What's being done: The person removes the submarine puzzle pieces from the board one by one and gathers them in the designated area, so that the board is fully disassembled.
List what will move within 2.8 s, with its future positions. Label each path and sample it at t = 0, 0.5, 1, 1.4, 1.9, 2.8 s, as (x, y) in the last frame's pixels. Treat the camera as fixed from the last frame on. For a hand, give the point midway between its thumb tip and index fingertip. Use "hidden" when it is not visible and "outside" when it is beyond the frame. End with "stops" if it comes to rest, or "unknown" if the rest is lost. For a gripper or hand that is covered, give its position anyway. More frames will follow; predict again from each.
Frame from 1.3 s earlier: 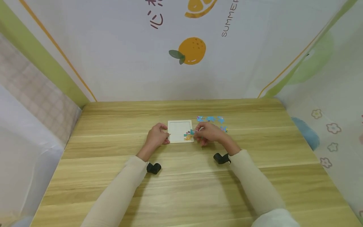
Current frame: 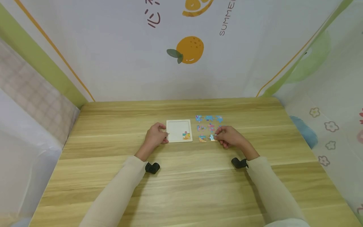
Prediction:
right hand: (212, 137) (210, 133) (190, 133) (184, 137) stops

